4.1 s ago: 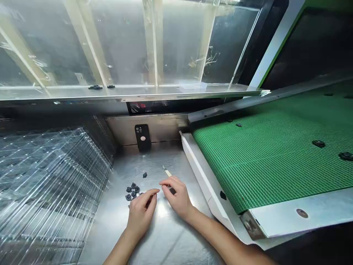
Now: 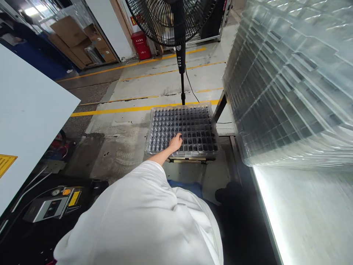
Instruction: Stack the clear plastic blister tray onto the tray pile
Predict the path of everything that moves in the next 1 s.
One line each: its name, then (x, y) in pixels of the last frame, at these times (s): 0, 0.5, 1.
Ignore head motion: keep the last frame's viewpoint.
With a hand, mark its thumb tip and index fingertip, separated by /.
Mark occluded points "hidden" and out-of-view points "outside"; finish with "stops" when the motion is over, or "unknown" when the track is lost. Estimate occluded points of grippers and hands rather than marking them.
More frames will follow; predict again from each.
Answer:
left hand: (180, 138)/(180, 134) (183, 139)/(180, 136) (200, 145)/(206, 147)

